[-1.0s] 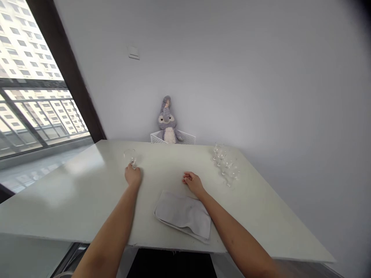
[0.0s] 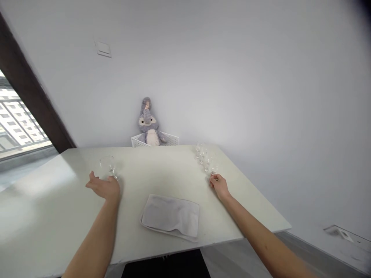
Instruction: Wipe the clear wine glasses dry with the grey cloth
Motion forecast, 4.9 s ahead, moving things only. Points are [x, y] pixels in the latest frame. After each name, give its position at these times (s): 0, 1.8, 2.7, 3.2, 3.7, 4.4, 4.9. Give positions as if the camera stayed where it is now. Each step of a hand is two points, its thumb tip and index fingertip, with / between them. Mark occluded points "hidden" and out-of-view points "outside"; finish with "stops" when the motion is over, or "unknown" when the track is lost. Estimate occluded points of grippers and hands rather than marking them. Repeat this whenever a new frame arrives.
clear wine glass: [213, 168] hidden hidden [118, 163] stops
clear wine glass: [207, 163] [207, 163] [207, 164] [201, 160] [173, 163] [156, 162] [140, 158]
right hand: [210, 178]/[212, 178] [193, 194]/[191, 198] [209, 173]/[212, 168] [198, 171]/[200, 167] [171, 175]/[171, 169] [164, 177]/[164, 169] [163, 178]/[160, 173]

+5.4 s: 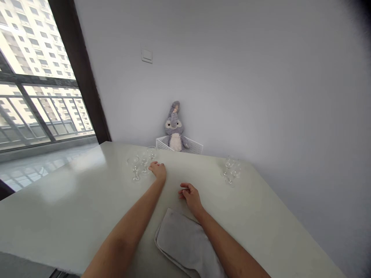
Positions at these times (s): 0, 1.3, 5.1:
clear wine glass: [231, 175] [233, 176] [132, 176]
clear wine glass: [227, 167] [227, 167] [132, 193]
left hand: [162, 164]/[159, 160] [183, 183]/[186, 181] unknown
right hand: [184, 192]/[181, 185] [231, 182]/[237, 179] [133, 207]/[131, 205]

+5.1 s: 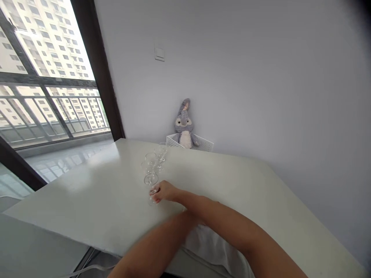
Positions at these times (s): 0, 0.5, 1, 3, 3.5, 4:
grey cloth: [213, 247] [213, 247] [213, 247] [187, 171] [218, 159] [272, 178]
right hand: [153, 199]/[151, 196] [147, 195]/[145, 192] [216, 206]/[206, 201] [185, 174]/[187, 167] [215, 161]/[218, 157] [263, 178]/[269, 177]

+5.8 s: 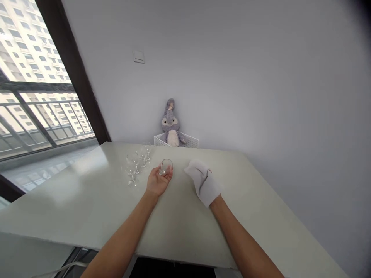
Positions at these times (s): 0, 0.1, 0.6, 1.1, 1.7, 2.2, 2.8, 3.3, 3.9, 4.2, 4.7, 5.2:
grey cloth: [202, 181] [206, 179] [188, 188] [184, 190] [181, 196] [183, 197] [183, 195] [182, 196] [192, 194] [182, 195] [190, 194] [201, 191]
clear wine glass: [166, 168] [170, 166] [177, 171] [177, 173] [180, 177] [182, 178] [182, 177] [181, 178] [181, 176] [182, 178] [189, 175] [188, 177]
left hand: [160, 167]/[162, 165] [166, 163]/[168, 162] [177, 171]/[176, 166] [184, 178]/[182, 169] [181, 174]/[184, 170] [181, 174]/[185, 172] [182, 175]/[186, 172] [182, 176]/[186, 172] [184, 180]/[186, 172] [183, 177]/[186, 174] [181, 176]/[182, 169] [181, 180]/[182, 177]
right hand: [207, 171]/[200, 164] [208, 170]/[202, 163] [190, 179]/[186, 173] [184, 184]/[181, 177] [182, 189]/[181, 184] [182, 187]/[182, 185] [185, 182]/[183, 183] [186, 181]/[183, 183] [189, 180]/[185, 179] [187, 180]/[184, 180] [190, 181]/[190, 183] [200, 180]/[197, 181]

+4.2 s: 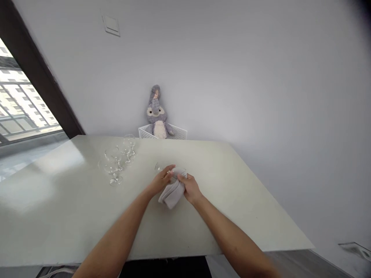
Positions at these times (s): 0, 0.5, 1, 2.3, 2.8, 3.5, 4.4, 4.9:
grey cloth: [173, 191] [181, 189] [192, 185] [178, 187] [182, 182] [176, 193] [180, 183] [170, 192]
clear wine glass: [172, 172] [179, 169] [178, 171] [181, 164] [184, 161] [169, 169] [169, 166] [160, 161]
right hand: [178, 175]/[174, 175] [180, 175]/[180, 177] [190, 174]/[188, 174] [184, 171]/[182, 169] [186, 170]/[185, 169] [176, 181]/[176, 181] [182, 174]/[182, 167] [167, 187]/[172, 189]

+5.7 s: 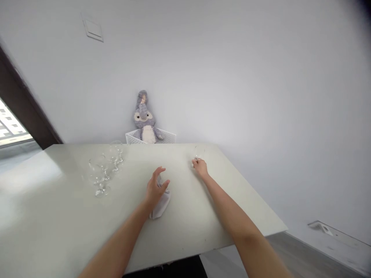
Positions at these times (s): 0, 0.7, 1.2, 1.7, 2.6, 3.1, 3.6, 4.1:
grey cloth: [162, 202] [162, 202] [162, 202] [157, 199] [175, 179] [185, 178] [169, 189] [168, 189]
clear wine glass: [98, 180] [98, 180] [98, 180] [98, 180] [103, 171] [162, 164] [159, 171] [162, 173]
clear wine glass: [198, 155] [192, 151] stops
left hand: [167, 181]/[162, 168] [166, 181]/[162, 170] [154, 176]/[151, 170] [108, 185]/[110, 186] [101, 181]/[105, 182] [155, 161]/[157, 163] [161, 171]/[160, 167] [167, 175]/[169, 167]
right hand: [193, 161]/[192, 166] [190, 155]/[189, 158] [189, 159]/[189, 159] [150, 195]/[158, 186] [178, 175]/[179, 172] [186, 172]/[186, 168] [170, 182]/[166, 174] [171, 182]/[167, 184]

